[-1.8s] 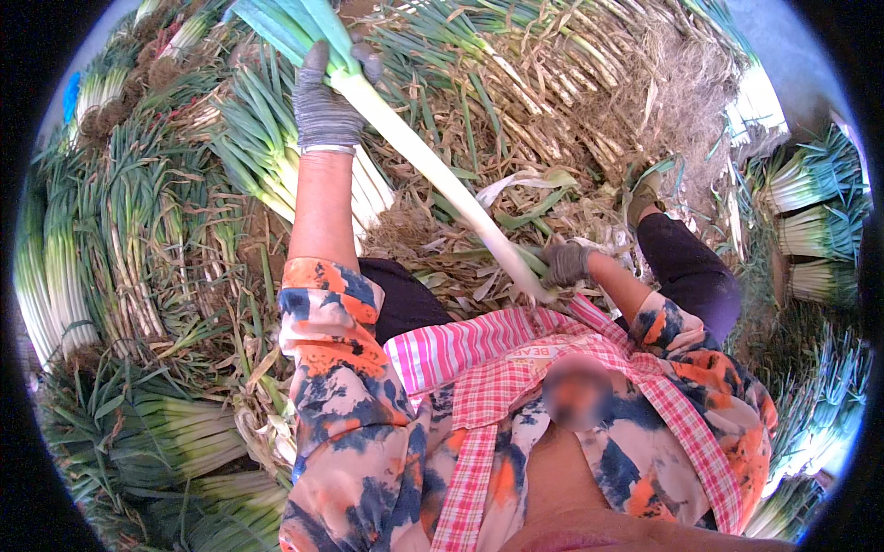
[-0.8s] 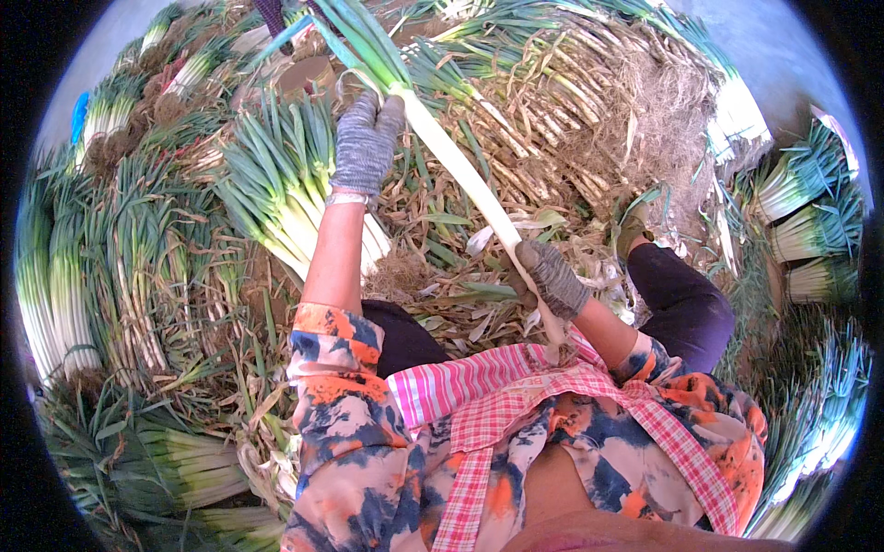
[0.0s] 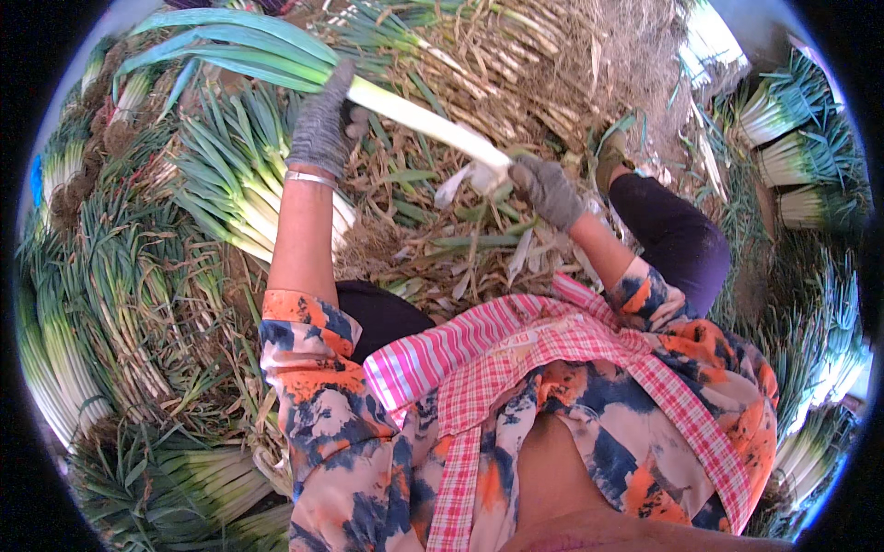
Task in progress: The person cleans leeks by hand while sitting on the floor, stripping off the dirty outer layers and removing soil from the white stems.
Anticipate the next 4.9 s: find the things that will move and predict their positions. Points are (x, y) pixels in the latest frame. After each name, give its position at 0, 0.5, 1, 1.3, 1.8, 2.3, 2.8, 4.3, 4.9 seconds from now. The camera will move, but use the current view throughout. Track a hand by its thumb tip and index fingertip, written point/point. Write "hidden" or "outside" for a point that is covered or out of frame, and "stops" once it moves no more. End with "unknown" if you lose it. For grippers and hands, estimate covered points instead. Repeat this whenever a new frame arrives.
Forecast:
long white leek with green leaves: (394, 108) (389, 139) (338, 171) (302, 174) (299, 193) (309, 187) (318, 180) (754, 113) hidden
left hand: (344, 64)/(357, 82) (292, 69)/(310, 67) (196, 145)/(219, 139) (173, 170)/(189, 162) (176, 175)/(196, 166) (181, 175)/(195, 167) (195, 159)/(212, 149) (379, 99)/(379, 98) (425, 189)/(418, 162)
right hand: (514, 170)/(513, 161) (444, 161)/(419, 149) (563, 237)/(564, 235) (580, 236)/(580, 219) (517, 230)/(510, 221) (485, 251)/(471, 252) (515, 230)/(510, 191) (729, 180)/(733, 172) (606, 95)/(601, 86)

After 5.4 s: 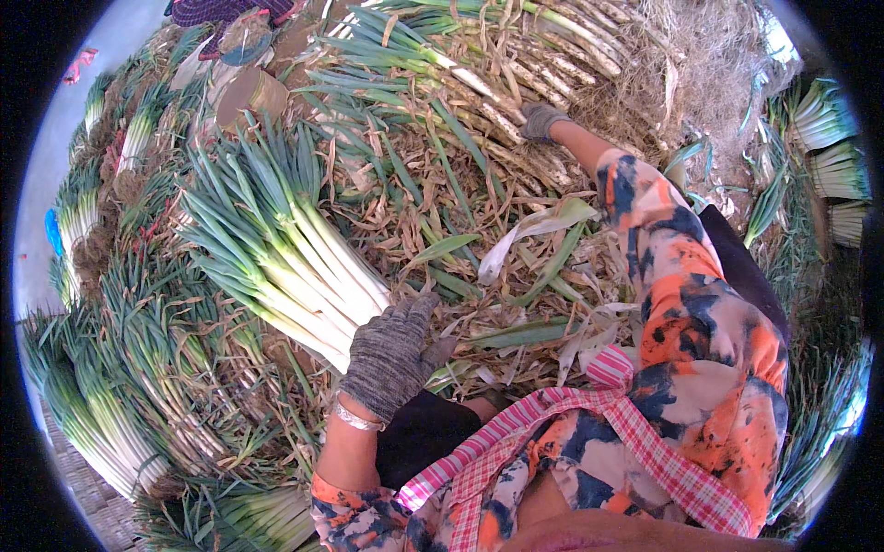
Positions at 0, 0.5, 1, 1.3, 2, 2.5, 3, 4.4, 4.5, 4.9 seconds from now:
slender leek with few leaves: (463, 76) (479, 183) (416, 276) (380, 260) (349, 351) (315, 276) (277, 311) hidden hidden hidden
thick leek with fanned leaves: hidden (433, 295) (433, 295) (433, 295) (433, 295) (433, 295) (433, 295) (437, 140) (447, 151) (455, 204)
left hand: (451, 345)/(429, 298) (459, 302)/(442, 275) (395, 210)/(395, 207) (358, 224)/(357, 214) (210, 265)/(217, 266) (176, 299)/(190, 303) (215, 289)/(217, 276) (346, 275)/(327, 263) (353, 251)/(340, 235) (402, 108)/(385, 103)
right hand: (519, 127)/(521, 115) (531, 268)/(534, 246) (551, 335)/(558, 294) (448, 265)/(467, 199) (569, 372)/(555, 355) (532, 366)/(523, 330) (368, 346)/(358, 322) (508, 225)/(513, 212) (526, 251)/(527, 232) (552, 323)/(553, 287)

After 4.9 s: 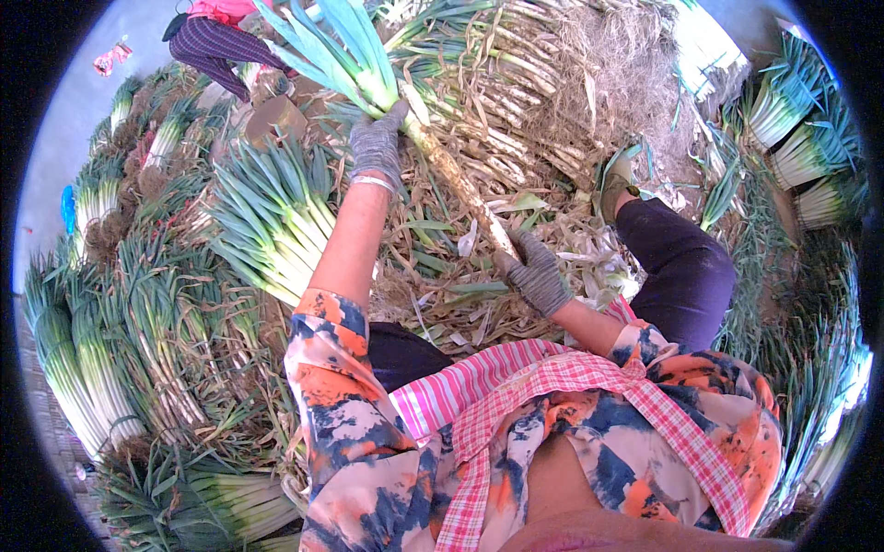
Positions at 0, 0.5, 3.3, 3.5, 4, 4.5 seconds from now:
thick leek with fanned leaves: (425, 144) (465, 127) (386, 228) (353, 230) (358, 214) (354, 215)
left hand: (403, 103)/(393, 101) (533, 268)/(529, 267) (288, 166)/(309, 163) (253, 208)/(269, 214) (254, 192)/(272, 188) (266, 186)/(280, 186)
right hand: (499, 259)/(501, 236) (532, 207)/(531, 202) (417, 248)/(396, 221) (536, 287)/(525, 273) (477, 268)/(471, 225) (472, 235)/(470, 223)

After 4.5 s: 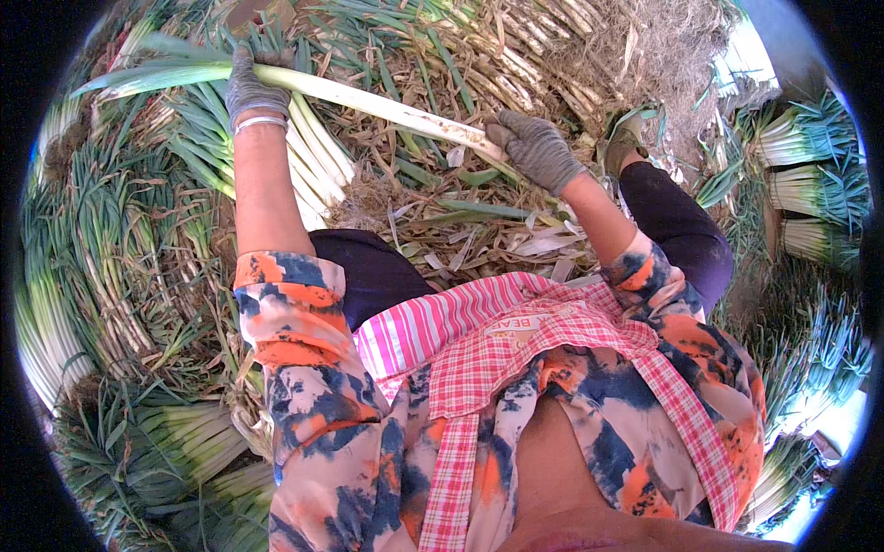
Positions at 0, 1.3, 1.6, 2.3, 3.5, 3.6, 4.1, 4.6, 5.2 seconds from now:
thick leek with fanned leaves: (331, 92) (327, 97) (330, 94) (317, 106) (347, 117) (353, 112) (323, 101) (347, 79) (332, 42)
left hand: (230, 57)/(247, 58) (218, 71)/(226, 81) (229, 61)/(235, 70) (225, 62)/(238, 51) (237, 62)/(243, 65) (244, 59)/(249, 63) (252, 49)/(259, 60) (259, 32)/(270, 34) (174, 142)/(181, 140)
right hand: (484, 134)/(481, 122) (563, 149)/(561, 137) (502, 132)/(501, 88) (470, 146)/(461, 101) (485, 181)/(489, 159) (484, 181)/(491, 163) (483, 180)/(488, 168) (470, 182)/(461, 152) (369, 122)/(370, 97)

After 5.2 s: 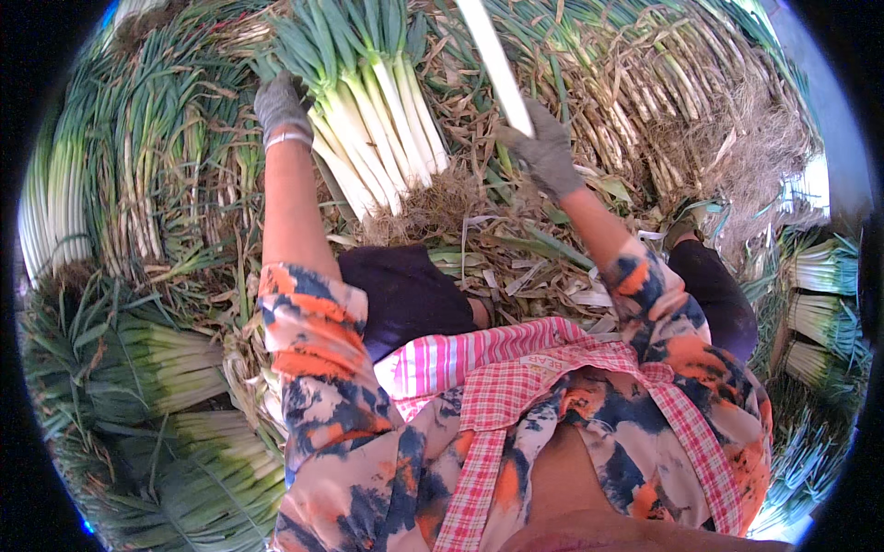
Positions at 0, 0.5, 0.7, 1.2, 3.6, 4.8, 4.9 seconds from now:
thick leek with fanned leaves: (486, 41) (398, 93) (371, 92) (360, 108) hidden hidden hidden
leek with long blue-green leaves: hidden hidden hidden (563, 58) (596, 24) (527, 91) (489, 100)
left hand: (284, 67)/(290, 69) (395, 126)/(383, 120) (403, 134)/(397, 114) (379, 153)/(369, 132) outside outside outside
right hand: (496, 135)/(501, 110) (420, 185)/(422, 152) (402, 195)/(404, 160) (588, 101)/(599, 97) (633, 82)/(616, 63) (624, 156)/(579, 101) (646, 245)/(614, 191)

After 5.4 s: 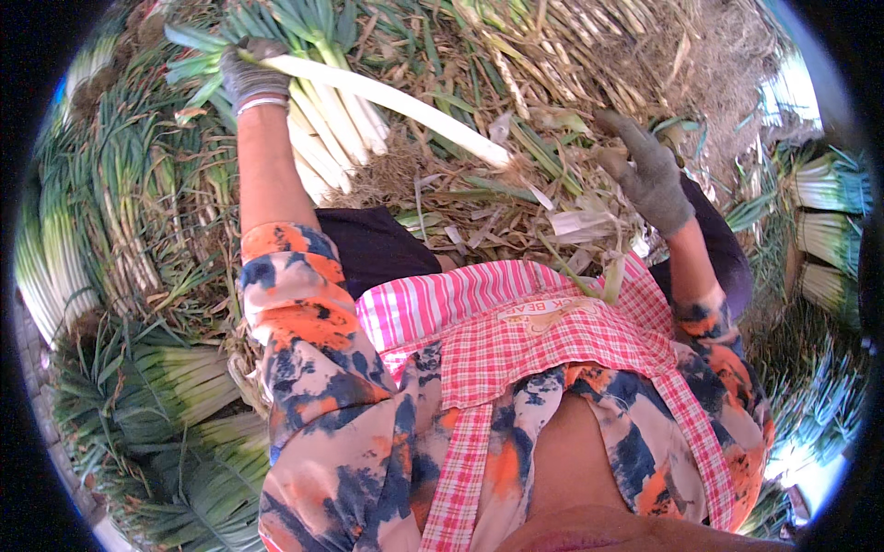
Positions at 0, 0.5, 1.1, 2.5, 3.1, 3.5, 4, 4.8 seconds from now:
leek with long blue-green leaves: (366, 88) (284, 77) hidden hidden hidden hidden hidden hidden
large leek with loose leaves: (497, 58) (497, 58) (497, 58) outside (525, 8) (513, 13) (512, 12) (438, 38)
left hand: (226, 44)/(243, 45) (228, 24)/(231, 24) (360, 132)/(335, 118) outside outside outside outside outside
right hand: (603, 162)/(601, 126) (344, 153)/(338, 118) (460, 103)/(461, 96) (625, 190)/(635, 128) (632, 194)/(632, 144) (589, 172)/(601, 135) (615, 175)/(612, 161) (573, 253)/(564, 245)

